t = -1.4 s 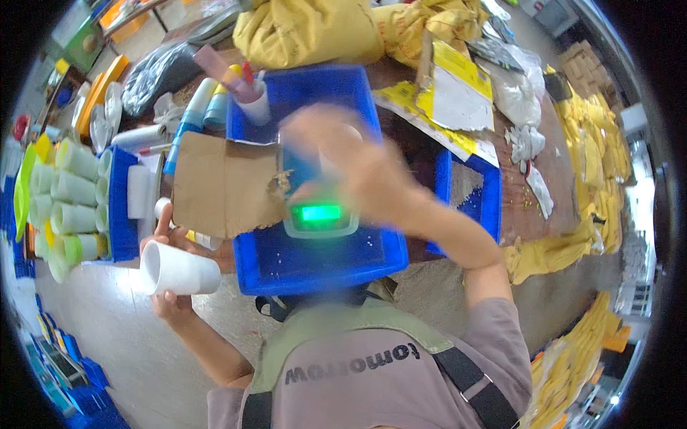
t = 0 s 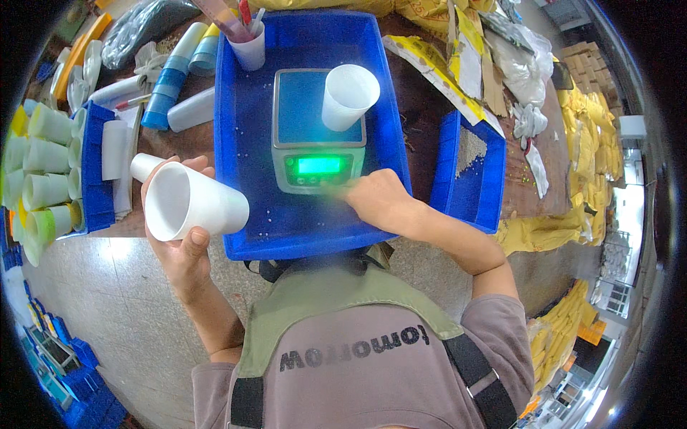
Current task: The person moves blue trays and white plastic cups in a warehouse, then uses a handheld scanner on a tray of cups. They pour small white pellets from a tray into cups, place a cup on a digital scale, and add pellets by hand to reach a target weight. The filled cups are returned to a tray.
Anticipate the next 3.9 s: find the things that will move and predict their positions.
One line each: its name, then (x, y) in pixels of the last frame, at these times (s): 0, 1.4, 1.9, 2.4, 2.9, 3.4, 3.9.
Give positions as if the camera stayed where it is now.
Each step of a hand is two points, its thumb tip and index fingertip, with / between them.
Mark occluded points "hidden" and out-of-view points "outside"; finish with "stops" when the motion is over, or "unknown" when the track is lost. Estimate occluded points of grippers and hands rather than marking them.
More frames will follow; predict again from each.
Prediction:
large white plastic cup: (195, 204) (255, 98) (262, 42) (191, 182) (210, 202) (211, 219) (214, 211)
white plastic cup: (349, 98) (309, 106) (325, 106) stops
small blue pellet tray: (470, 172) (470, 172) (470, 172) (476, 200) (473, 71) outside outside
left hand: (207, 232)/(171, 160) (282, 126)/(291, 71) (303, 79)/(321, 55) (169, 176)/(176, 124) (187, 182)/(204, 141) (194, 203)/(207, 161) (200, 190)/(216, 155)
right hand: (349, 194)/(331, 181) (304, 137)/(316, 85) (443, 140)/(463, 115) (508, 210)/(510, 196) (524, 75)/(533, 57) outside (482, 7)/outside

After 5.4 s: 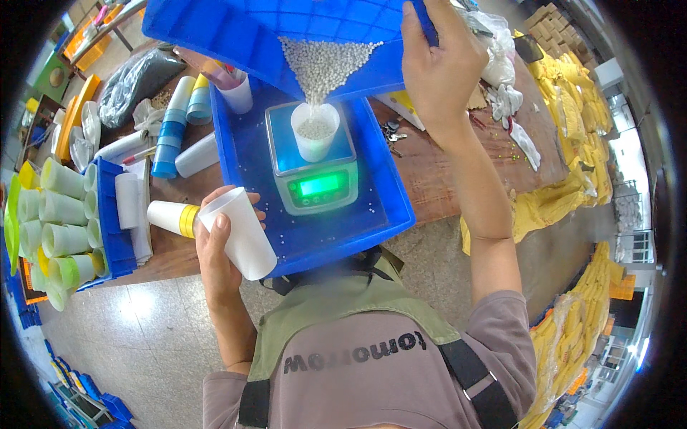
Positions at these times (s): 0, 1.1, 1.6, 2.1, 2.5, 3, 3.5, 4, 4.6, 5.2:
large white plastic cup: (237, 233) (235, 231) (246, 214) (236, 232) (236, 226) (253, 212) (247, 223) (232, 237) (239, 236) (232, 239)
white plastic cup: (315, 131) (315, 131) (315, 131) (312, 135) (350, 124) (472, 178) (435, 126) (320, 118) stops
small blue pellet tray: (301, 38) (474, 115) (449, 186) stops
left hand: (226, 215)/(231, 186) (220, 215)/(228, 185) (234, 194)/(242, 170) (217, 219)/(224, 189) (216, 211)/(222, 182) (234, 194)/(241, 168) (228, 207)/(234, 179) (214, 226)/(219, 197) (221, 225)/(226, 192) (218, 232)/(221, 195)
right hand: (419, 10)/outside (506, 140)/(507, 122) (491, 189)/(508, 176) (324, 125)/(311, 116) (345, 158)/(347, 104) (473, 193)/(471, 165) (427, 158)/(438, 110) (439, 150)/(444, 140) (446, 186)/(443, 184) (439, 170)/(437, 162)

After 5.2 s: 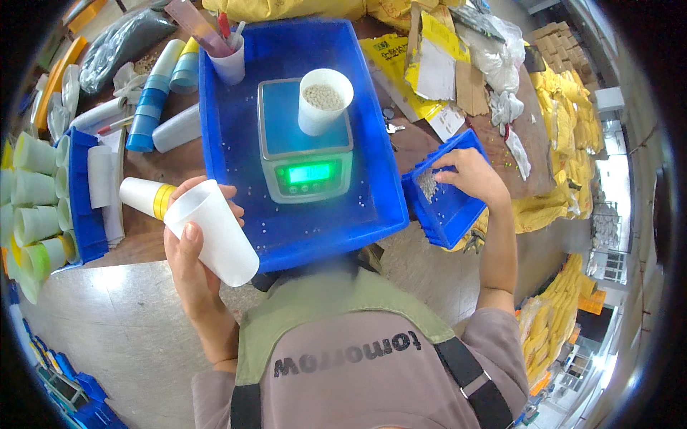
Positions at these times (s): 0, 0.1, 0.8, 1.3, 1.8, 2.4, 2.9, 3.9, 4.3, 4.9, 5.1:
large white plastic cup: (213, 233) (214, 232) (211, 229) (217, 224) (223, 230) (212, 231) (219, 214) (210, 219) (218, 217) (207, 226) (217, 211)
left hand: (198, 228)/(201, 178) (199, 225)/(203, 177) (196, 222)/(200, 176) (203, 216)/(209, 171) (209, 223)/(213, 174) (195, 225)/(203, 174) (208, 205)/(215, 161) (194, 210)/(203, 165) (203, 211)/(212, 162) (196, 217)/(205, 168) (219, 197)/(226, 157)
right hand: (436, 170)/(434, 161) (423, 144)/(419, 130) (323, 89)/(314, 83) (456, 179)/(451, 173) (345, 97)/(336, 89) (384, 98)/(377, 87) (454, 176)/(449, 164) (454, 161)/(450, 149) (399, 103)/(390, 89) (339, 84)/(328, 77) (432, 142)/(428, 119)

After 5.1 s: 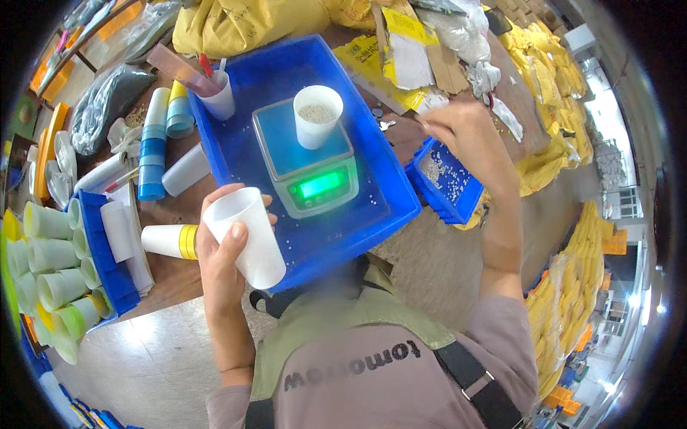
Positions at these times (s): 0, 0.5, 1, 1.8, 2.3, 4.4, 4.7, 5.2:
large white plastic cup: (245, 237) (288, 197) (271, 239) (175, 411) (151, 414) hidden hidden hidden
white plastic cup: (318, 116) (293, 121) (294, 107) (299, 117) (299, 117) hidden hidden hidden
small blue pellet tray: (449, 174) (449, 174) (449, 174) (470, 145) hidden hidden hidden hidden
left hand: (246, 223)/(241, 186) (312, 184)/(278, 162) (315, 253)/(250, 207) (178, 411)/(160, 407) (153, 408)/(142, 415) unknown
right hand: (423, 130)/(414, 110) (301, 149)/(271, 142) (307, 135)/(292, 96) (459, 172)/(466, 154) (386, 225)/(393, 215) unknown

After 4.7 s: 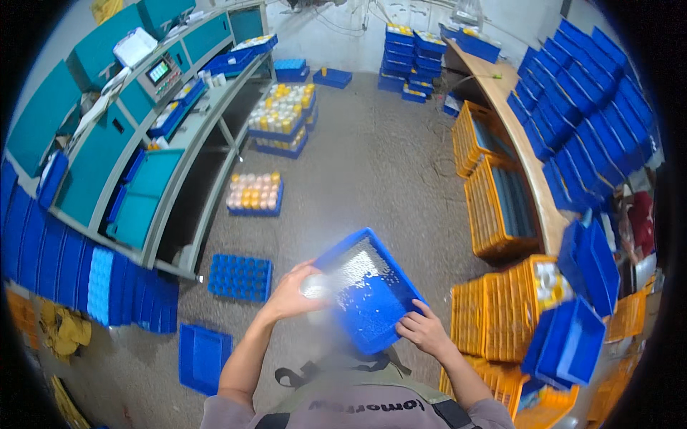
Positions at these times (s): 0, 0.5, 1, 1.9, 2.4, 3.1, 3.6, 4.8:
large white plastic cup: (317, 290) (311, 122) (318, 59) (271, 28) (256, 40) (243, 44) (244, 39) (246, 49)
small blue pellet tray: (367, 290) (349, 110) (339, 55) (267, 23) (232, 53) (224, 64) (225, 53) (225, 53)
left hand: (329, 304)/(321, 280) (317, 118)/(311, 118) (323, 59)/(316, 60) (276, 29)/(266, 28) (262, 41)/(252, 43) (250, 45)/(240, 46) (246, 40)/(241, 42) (250, 45)/(248, 44)
right hand: (405, 329)/(401, 329) (387, 138)/(384, 138) (360, 71)/(357, 74) (281, 25)/(279, 25) (239, 49)/(237, 49) (229, 59)/(225, 59) (248, 39)/(239, 39) (250, 49)/(243, 49)

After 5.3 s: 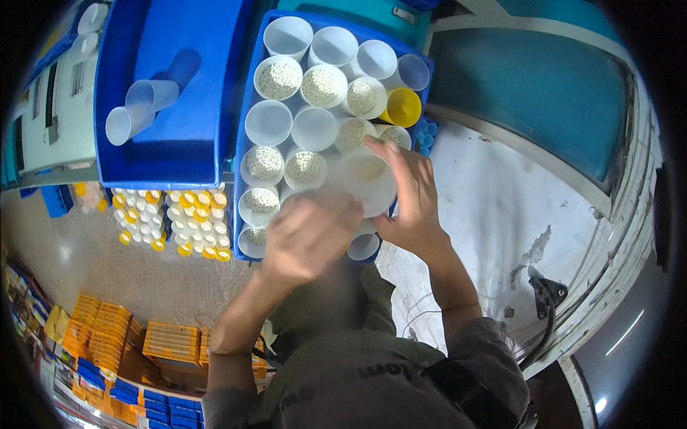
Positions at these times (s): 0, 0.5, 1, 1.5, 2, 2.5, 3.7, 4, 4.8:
translucent plastic cup: (363, 182) (418, 11) (400, 17) stops
left hand: (339, 221)/(352, 205) (279, 167)/(269, 141) (273, 161)/(264, 139) (281, 179)/(266, 128) (282, 165)/(268, 121) (285, 155)/(270, 112) (289, 202)/(279, 162) (289, 200)/(279, 161) unknown
right hand: (364, 199)/(375, 145) (406, 19)/(453, 7) (389, 25)/(427, 8) (390, 132)/(411, 107) (383, 124)/(398, 102) (388, 122)/(408, 101) (350, 222)/(371, 203) (351, 222)/(373, 205) (403, 163)/(410, 146)

